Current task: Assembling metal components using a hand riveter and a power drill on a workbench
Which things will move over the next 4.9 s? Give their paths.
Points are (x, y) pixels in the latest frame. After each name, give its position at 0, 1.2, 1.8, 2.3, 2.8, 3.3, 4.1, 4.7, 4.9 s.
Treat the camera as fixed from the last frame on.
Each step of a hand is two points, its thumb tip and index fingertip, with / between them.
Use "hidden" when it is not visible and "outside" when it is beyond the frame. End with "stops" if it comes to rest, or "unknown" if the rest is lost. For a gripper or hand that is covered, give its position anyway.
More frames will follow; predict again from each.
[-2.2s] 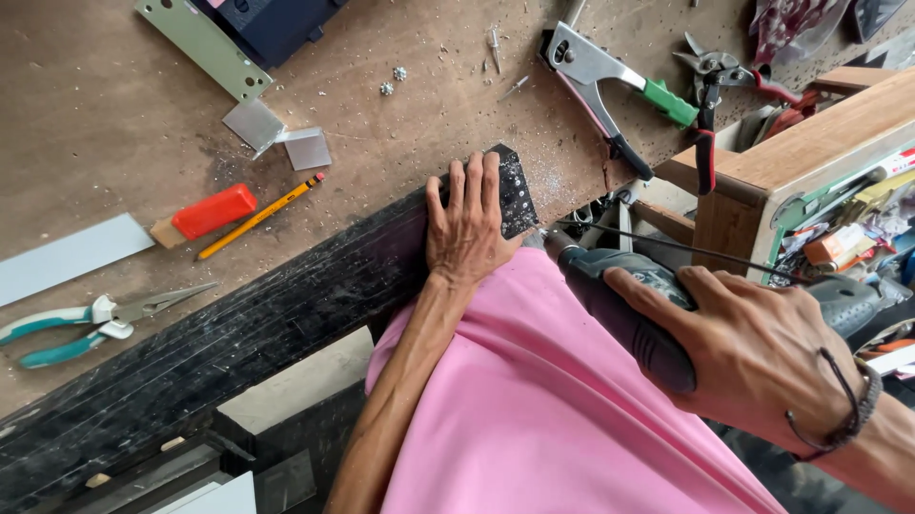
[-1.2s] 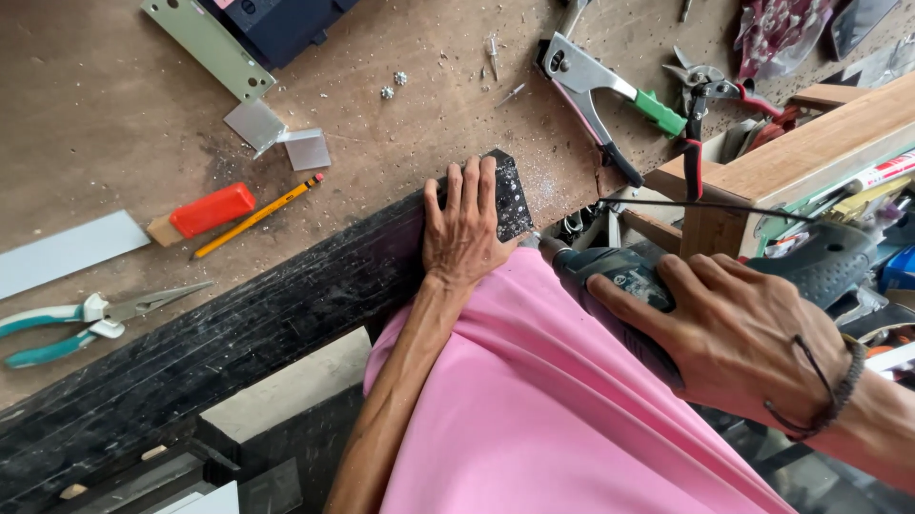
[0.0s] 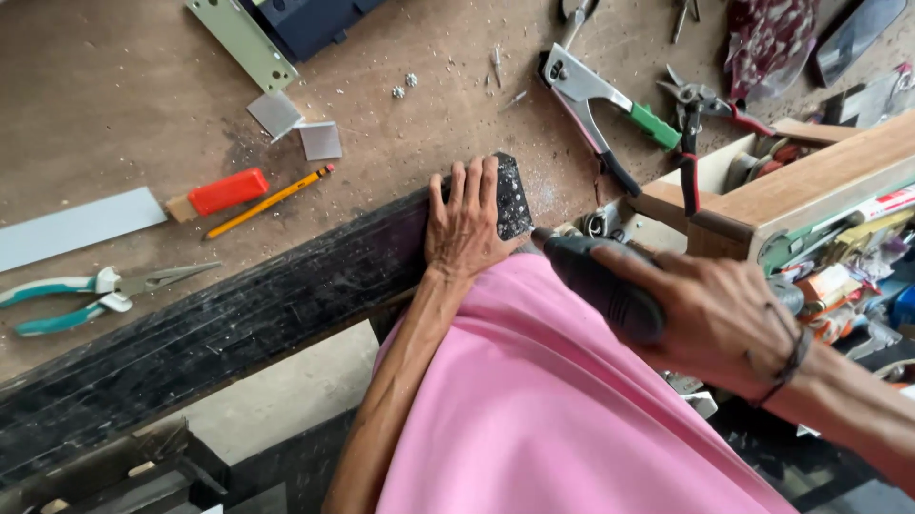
grey corded power drill: (622, 288) (831, 316) (793, 50) (794, 15) (780, 29) stops
hand riveter with green handle: (593, 103) (593, 103) (593, 103) (593, 103) (591, 112) (614, 117) (592, 199) (603, 156) (595, 168)
long black metal channel: (236, 328) outside outside outside outside outside outside (211, 394) (208, 391)
small silver blind rivet: (496, 66) (496, 66) (496, 66) (486, 61) (474, 76) hidden hidden hidden hidden
left hand: (529, 238)/(490, 158) (548, 241)/(547, 180) (592, 166)/(579, 170) (508, 61)/(490, 61) (497, 75)/(490, 66) (479, 162)/(463, 151) (506, 249)/(480, 173) (503, 223)/(479, 153) (500, 226)/(476, 162)
right hand: (621, 323)/(595, 249) (807, 381)/(905, 291) (741, 125)/(817, 28) (769, 64)/outside (626, 162)/(667, 101) (638, 171)/(643, 137) (576, 227)/(598, 234) (591, 194)/(613, 186) (607, 220)/(636, 201)

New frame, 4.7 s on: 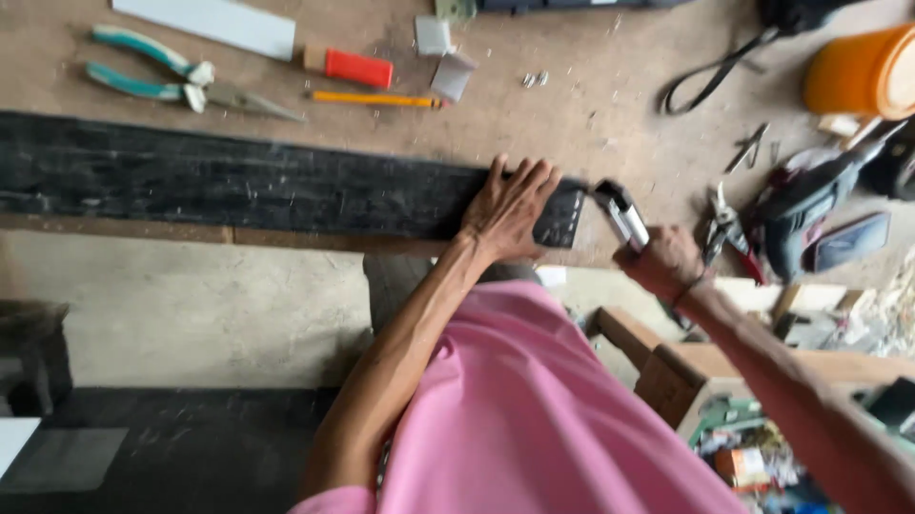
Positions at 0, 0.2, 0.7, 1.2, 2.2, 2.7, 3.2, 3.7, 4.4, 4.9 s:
hand riveter with green handle: (632, 231) (626, 233) (639, 239) (636, 234) (624, 355) (668, 312) (621, 270) (626, 273) (644, 270) (593, 309)
long black metal channel: (272, 186) (260, 189) (271, 186) (279, 189) (346, 210) (346, 210) (346, 210) (346, 210) (346, 210) (306, 184)
small silver blind rivet: hidden hidden hidden hidden hidden (606, 200) (685, 206) (680, 209) (638, 176) (554, 241)
left hand: (532, 240)/(548, 168) (528, 241)/(542, 174) (530, 236)/(544, 173) (528, 234)/(541, 173) (501, 166)/(526, 159) (616, 212)/(623, 194) (701, 210)/(706, 179) (693, 215)/(699, 191) (646, 308)/(653, 176) (495, 242)/(527, 163)
right hand: (616, 251)/(635, 254) (625, 273)/(653, 269) (605, 256)/(637, 256) (605, 262)/(641, 258) (633, 377)/(646, 371) (672, 322)/(669, 348) (648, 290)/(622, 316) (655, 291)/(630, 313) (629, 301)/(623, 309) (576, 316)/(596, 336)

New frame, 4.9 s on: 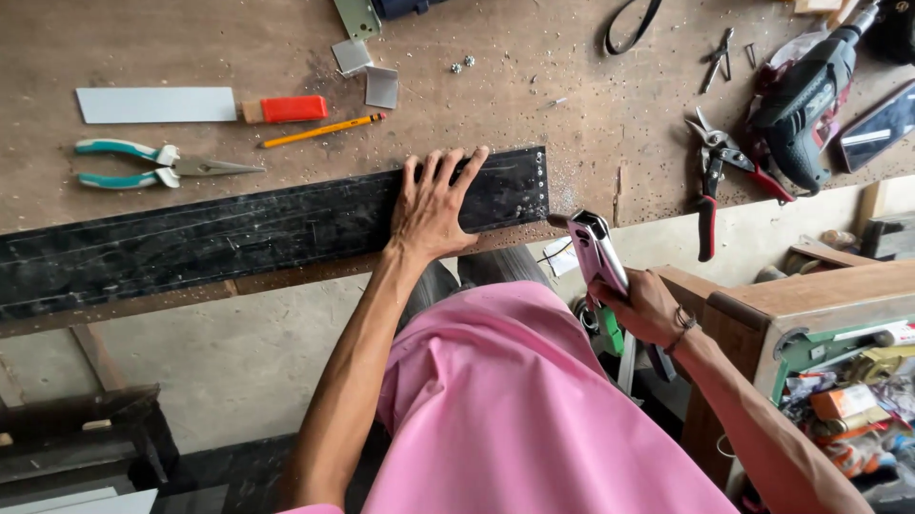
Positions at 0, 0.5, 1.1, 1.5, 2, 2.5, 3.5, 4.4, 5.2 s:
hand riveter with green handle: (606, 274) (600, 268) (596, 253) (594, 251) (586, 250) (591, 249) (606, 292) (685, 143) (690, 143)
long black metal channel: (265, 228) (254, 228) (248, 221) (242, 225) (231, 226) (226, 232) (269, 251) (225, 269) (291, 210)
left hand: (479, 234)/(482, 149) (467, 233)/(478, 152) (464, 236)/(476, 153) (465, 238)/(476, 153) (463, 238)/(475, 154) (463, 238)/(476, 155) (449, 269)/(456, 191) (362, 242)/(366, 242) (351, 249)/(312, 219)
right hand: (583, 286)/(610, 302) (592, 282)/(615, 295) (587, 281)/(611, 271) (593, 279)/(618, 270) (578, 278)/(603, 270) (586, 282)/(616, 273) (590, 313)/(590, 317) (658, 174)/(664, 168) (822, 107)/(822, 98)

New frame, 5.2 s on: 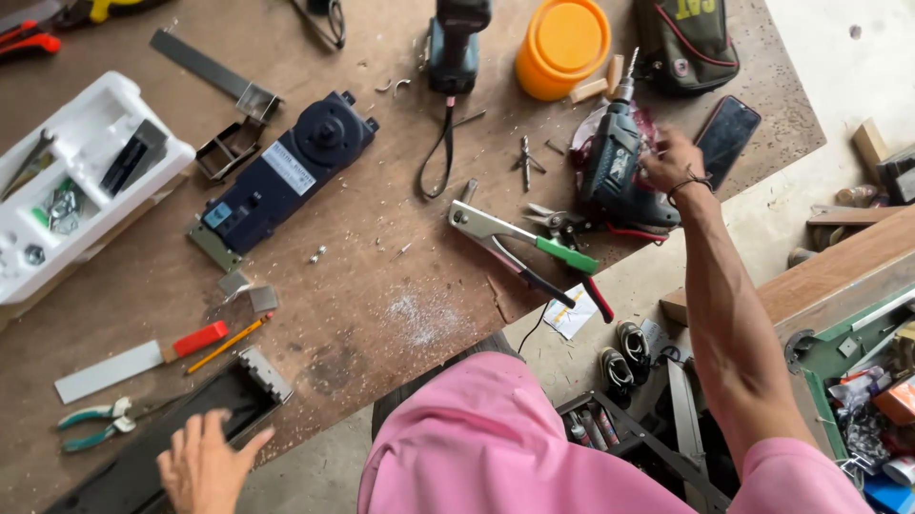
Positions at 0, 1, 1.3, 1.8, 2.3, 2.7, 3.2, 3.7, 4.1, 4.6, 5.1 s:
long black metal channel: (150, 450) (123, 507) outside outside outside outside outside outside outside outside (131, 504)
maroon patterned cloth: (636, 140) (549, 302) (464, 278) (463, 248) (501, 242) (389, 353) (275, 498) outside (193, 449) (418, 346) (561, 346)
left hand: (275, 426)/(239, 411) (365, 296)/(346, 278) (268, 440)/(248, 423) outside outside outside outside outside outside (216, 457)/(221, 444) (376, 375)/(374, 368)
right hand: (651, 152)/(652, 142) (565, 320)/(559, 299) (464, 313)/(456, 300) (461, 281)/(452, 267) (479, 276)/(476, 264) (421, 380)/(401, 376) (330, 478)/(287, 496) outside (210, 472)/(185, 476) (442, 365)/(426, 359) (548, 326)/(555, 328)

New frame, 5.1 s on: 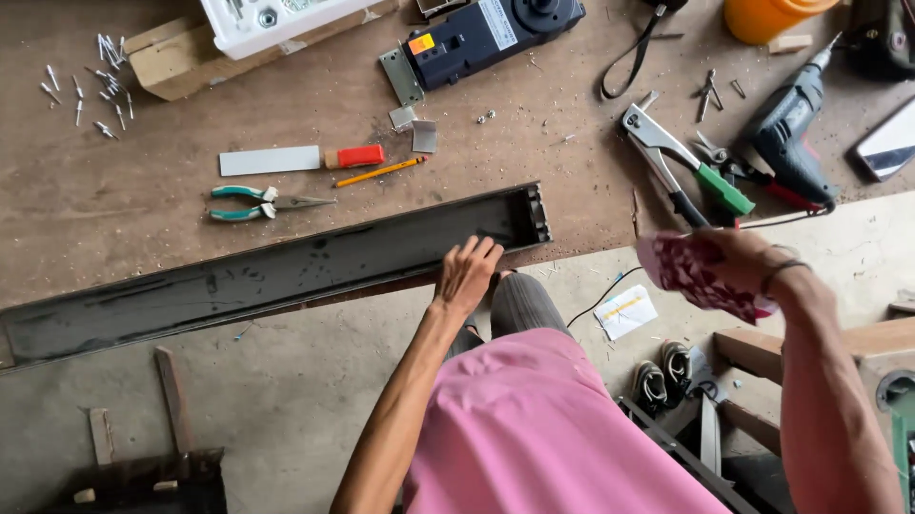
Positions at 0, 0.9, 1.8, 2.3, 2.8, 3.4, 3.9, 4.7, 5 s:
long black metal channel: (279, 274) (303, 242) stops
maroon patterned cloth: (698, 274) (703, 160) stops
dark blue door closer: (486, 31) (486, 31) (490, 29) (435, 185) (423, 238) (429, 235) (424, 237) (432, 248) (430, 247)
left hand: (493, 261)/(494, 254) (457, 100)/(443, 51) (467, 95)/(453, 27) (402, 231)/(393, 156) (385, 286)/(379, 219) (381, 287)/(387, 219) (316, 257)/(300, 246) (320, 260)/(323, 288) (325, 260)/(323, 291)
right hand: (693, 250)/(695, 258) (572, 192)/(575, 170) (541, 56)/outside (493, 213)/(473, 140) (459, 258)/(465, 191) (495, 236)/(546, 188) (507, 229)/(545, 189) (528, 189)/(527, 182) (525, 186)/(524, 180)

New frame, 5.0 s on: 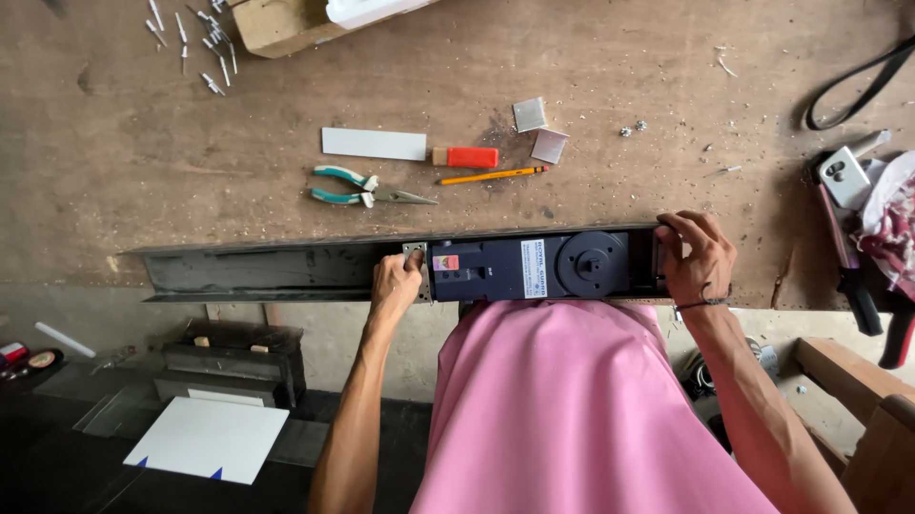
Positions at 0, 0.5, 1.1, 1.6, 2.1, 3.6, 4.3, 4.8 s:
long black metal channel: (400, 268) (400, 268) (400, 268) (400, 268) (400, 268) (355, 270) (359, 275) (321, 266)
dark blue door closer: (529, 268) (531, 267) (517, 265) (509, 266) (513, 272) (492, 272) (514, 269) (482, 293)
left hand: (417, 252)/(410, 279) (394, 250)/(361, 219) (473, 288)/(431, 226) (389, 219)/(391, 207) (372, 205)/(375, 215) (410, 298)/(393, 301) (364, 272)/(358, 296) (342, 249)/(354, 269)
right hand: (658, 222)/(659, 215) (648, 248)/(660, 204) (469, 319)/(475, 228) (459, 311)/(469, 228) (453, 263)/(459, 236) (435, 307)/(433, 234) (439, 305)/(399, 283) (411, 314)/(409, 290)

